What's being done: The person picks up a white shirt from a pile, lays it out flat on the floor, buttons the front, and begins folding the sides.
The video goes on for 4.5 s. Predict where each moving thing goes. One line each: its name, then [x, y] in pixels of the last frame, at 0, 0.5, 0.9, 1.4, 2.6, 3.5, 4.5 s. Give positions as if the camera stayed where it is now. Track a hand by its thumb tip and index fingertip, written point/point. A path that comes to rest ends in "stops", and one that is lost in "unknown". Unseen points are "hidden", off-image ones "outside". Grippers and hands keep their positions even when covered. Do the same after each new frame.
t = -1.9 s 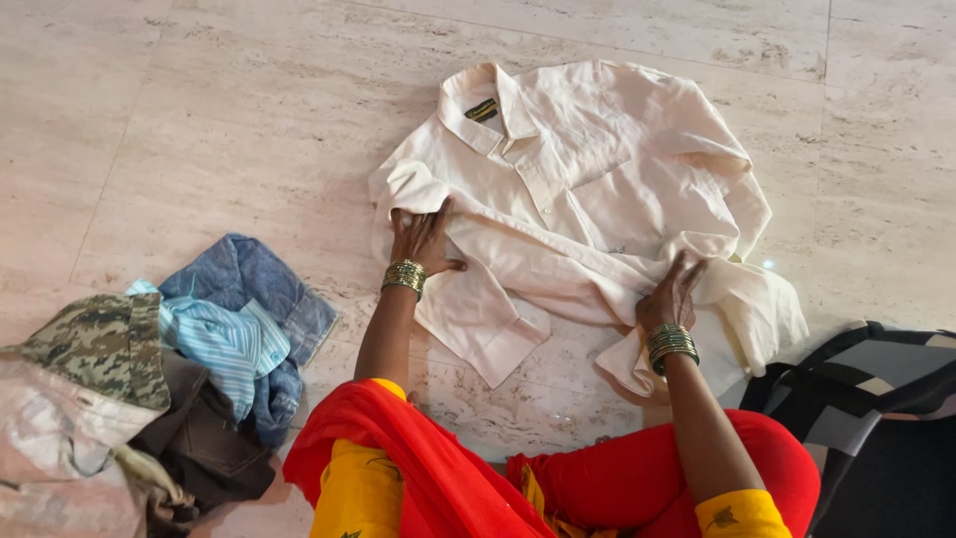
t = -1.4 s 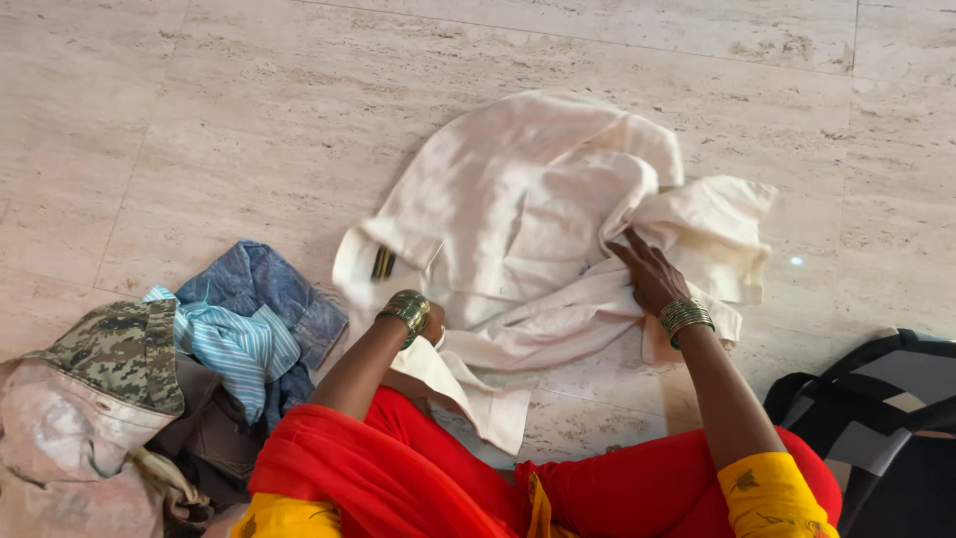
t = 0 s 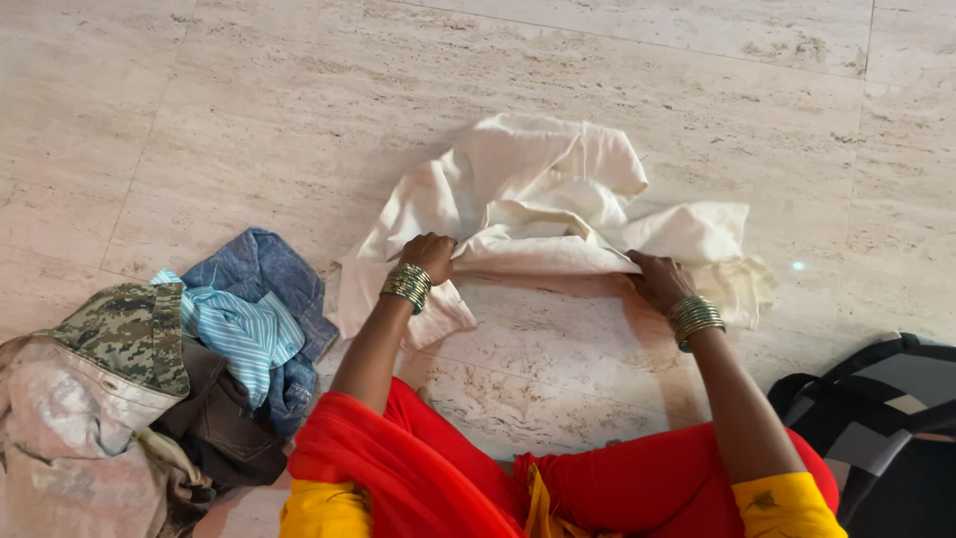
white button-up shirt: [538, 227] [538, 300] [559, 303] [588, 239] [589, 242] [580, 235] [579, 226]
left hand: [446, 259]/[448, 256] [425, 269]/[412, 232] [412, 227]/[405, 219] [516, 207]/[532, 182] [393, 225]/[379, 197] [476, 133]/[455, 102] [489, 106]/[472, 68]
right hand: [628, 281]/[621, 262] [686, 290]/[669, 280] [710, 291]/[714, 284] [674, 229]/[689, 219] [761, 243]/[747, 211] [620, 302]/[637, 249] [618, 340]/[624, 256]

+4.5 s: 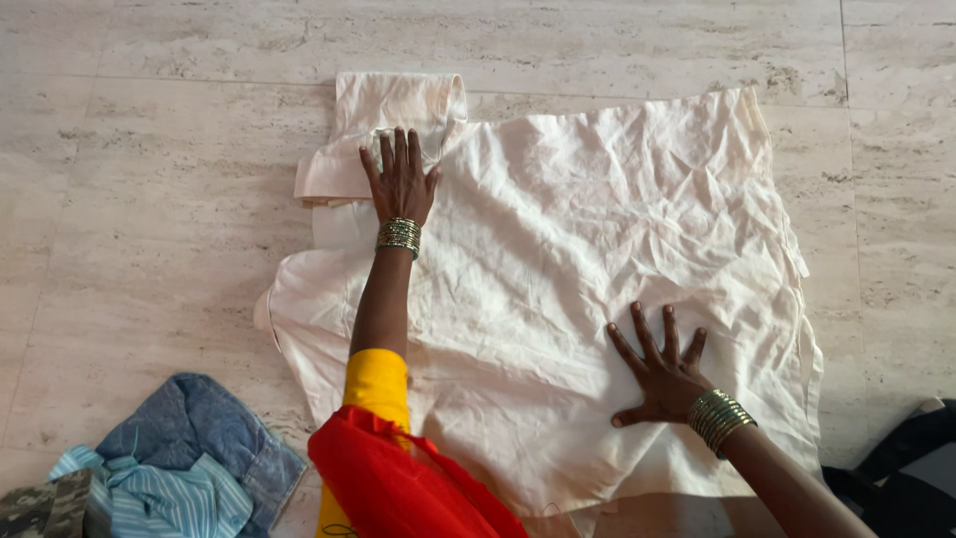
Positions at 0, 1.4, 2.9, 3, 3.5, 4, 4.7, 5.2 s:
white button-up shirt: [556, 299] [574, 316] [546, 318] [546, 318] [546, 318] [544, 333] [549, 311] [547, 310]
left hand: [439, 170]/[413, 132] [350, 428]/[347, 426] [364, 332]/[328, 298] [364, 328]/[327, 293] [383, 346]/[316, 296] [370, 326]/[337, 304] [393, 195]/[372, 170] [371, 353]/[340, 319]
right hand: [615, 432]/[610, 329] [566, 521]/[564, 489] [647, 370]/[684, 335] [649, 370]/[686, 336] [651, 375]/[688, 345] [659, 352]/[692, 325] [630, 333]/[656, 309] [553, 338]/[577, 304]

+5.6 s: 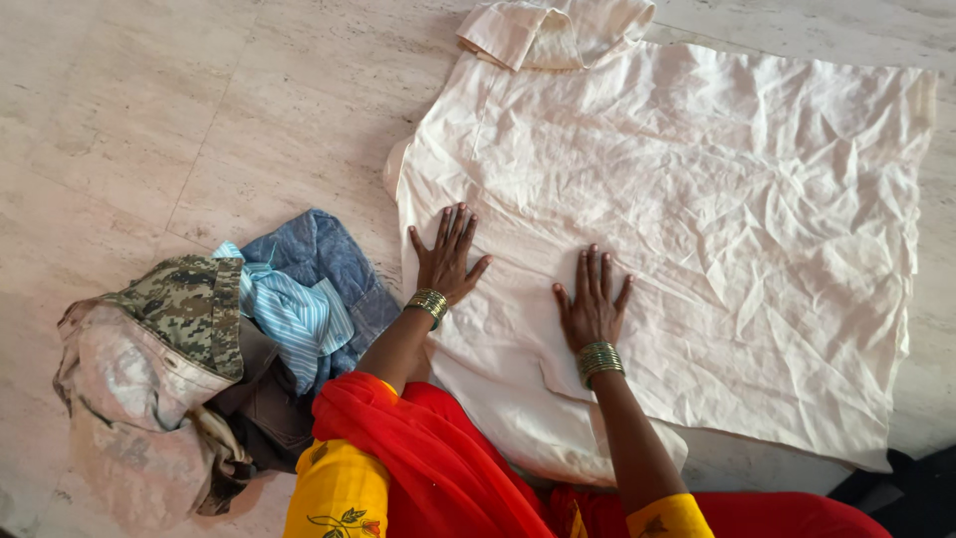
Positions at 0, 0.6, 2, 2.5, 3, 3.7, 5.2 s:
left hand: [490, 259]/[474, 215] [507, 269]/[481, 231] [506, 304]/[476, 257] [492, 315]/[471, 273] [497, 296]/[486, 256] [521, 258]/[498, 220] [556, 283]/[540, 242]
right hand: [555, 286]/[585, 252] [634, 323]/[677, 295] outside outside [465, 499]/[459, 452] [552, 270]/[582, 229] [798, 321]/[851, 319]

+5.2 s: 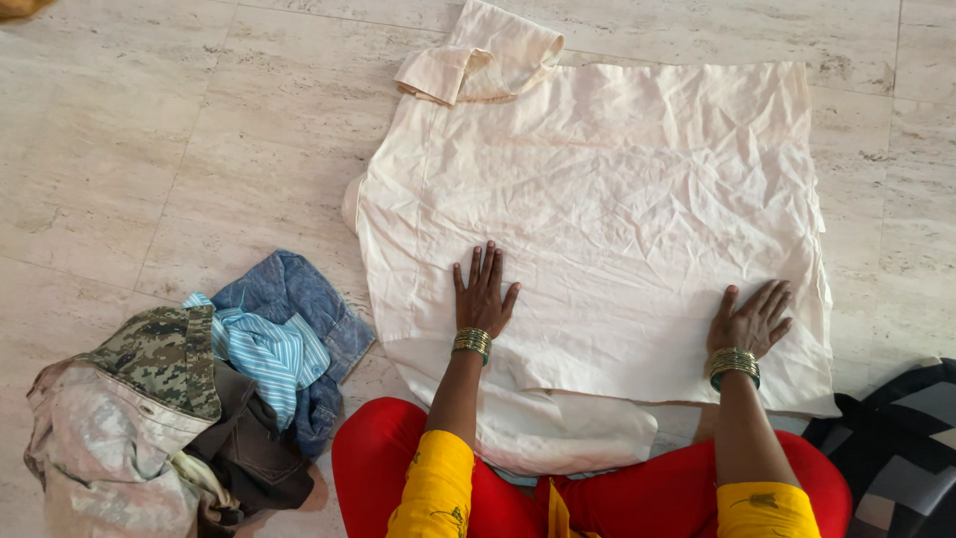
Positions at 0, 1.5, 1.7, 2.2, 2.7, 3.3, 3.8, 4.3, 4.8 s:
left hand: [516, 283]/[497, 247] [468, 234]/[446, 203] [467, 233]/[445, 203] [464, 235]/[442, 204] [483, 283]/[454, 257] [441, 303]/[402, 299] [398, 351]/[394, 361] [406, 342]/[415, 352] [400, 311]/[380, 307]
right hand: [734, 286]/[779, 279] [760, 237]/[805, 221] [679, 240]/[723, 214] [680, 261]/[719, 235] [563, 316]/[595, 282] [774, 342]/[819, 345] [797, 375]/[851, 366] [781, 398]/[798, 390] [791, 396]/[811, 393]

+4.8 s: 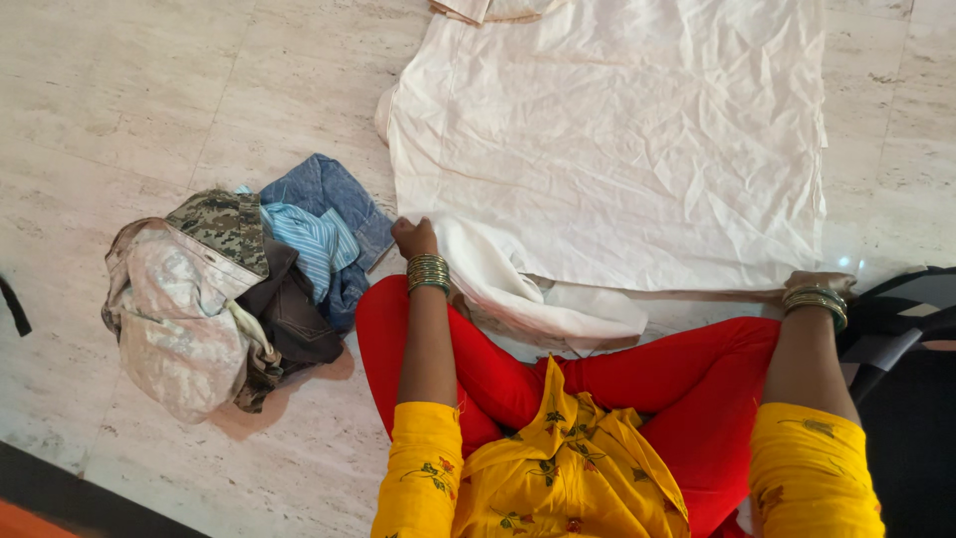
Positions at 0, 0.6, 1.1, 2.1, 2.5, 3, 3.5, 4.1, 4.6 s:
white button-up shirt: [609, 134] [609, 127] [608, 115] [604, 117] [605, 141] [609, 137] [604, 141] [598, 144] [598, 150]
left hand: [424, 218]/[407, 217] [428, 116]/[430, 112] [442, 127]/[436, 122] [421, 186]/[425, 193] [418, 212]/[420, 228] [470, 210]/[467, 218] [463, 183]/[467, 182] [477, 175]/[495, 188] [456, 189]/[460, 191]
right hand: [781, 296]/[801, 295] [840, 171]/[844, 175] [774, 168]/[786, 151] [750, 214]/[751, 221] [754, 240]/[759, 249] [559, 337]/[570, 284] [589, 284]/[583, 275] [656, 243]/[635, 243] [727, 230]/[723, 206]

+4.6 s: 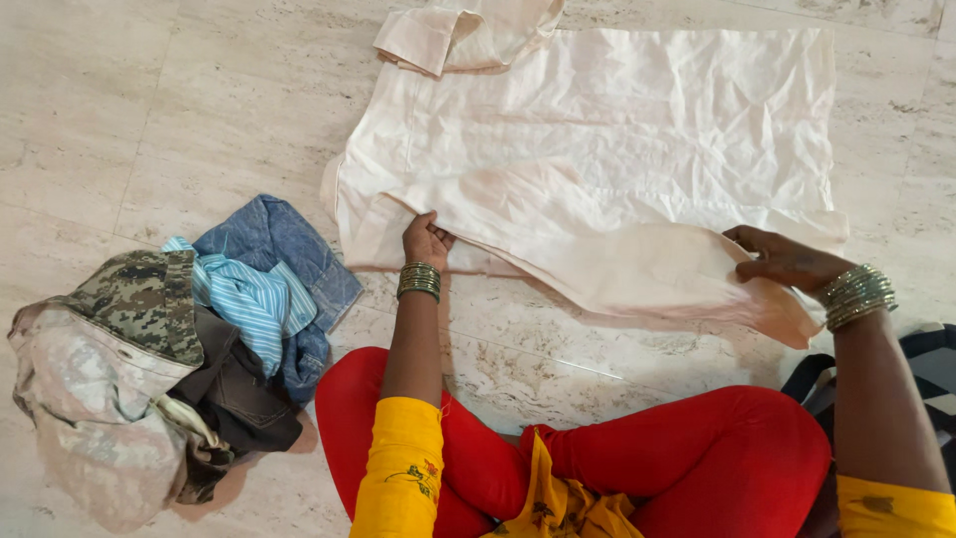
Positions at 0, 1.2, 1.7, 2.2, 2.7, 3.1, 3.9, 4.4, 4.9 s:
white button-up shirt: [590, 170] [591, 165] [586, 158] [574, 165] [594, 189] stops
left hand: [432, 210]/[436, 211] [497, 172]/[479, 159] [484, 164]/[471, 171] [423, 170]/[408, 188] [476, 179]/[478, 147] [523, 219]/[507, 177] [478, 254]/[429, 220] [456, 256]/[395, 236] [454, 247]/[394, 225]
right hand: [732, 275]/[727, 240] [792, 243]/[813, 234] [809, 209]/[830, 203] [784, 227]/[808, 222] [695, 202]/[722, 181] [621, 224]/[650, 186] [656, 282]/[688, 247] [709, 280]/[762, 274] [704, 271]/[759, 266]

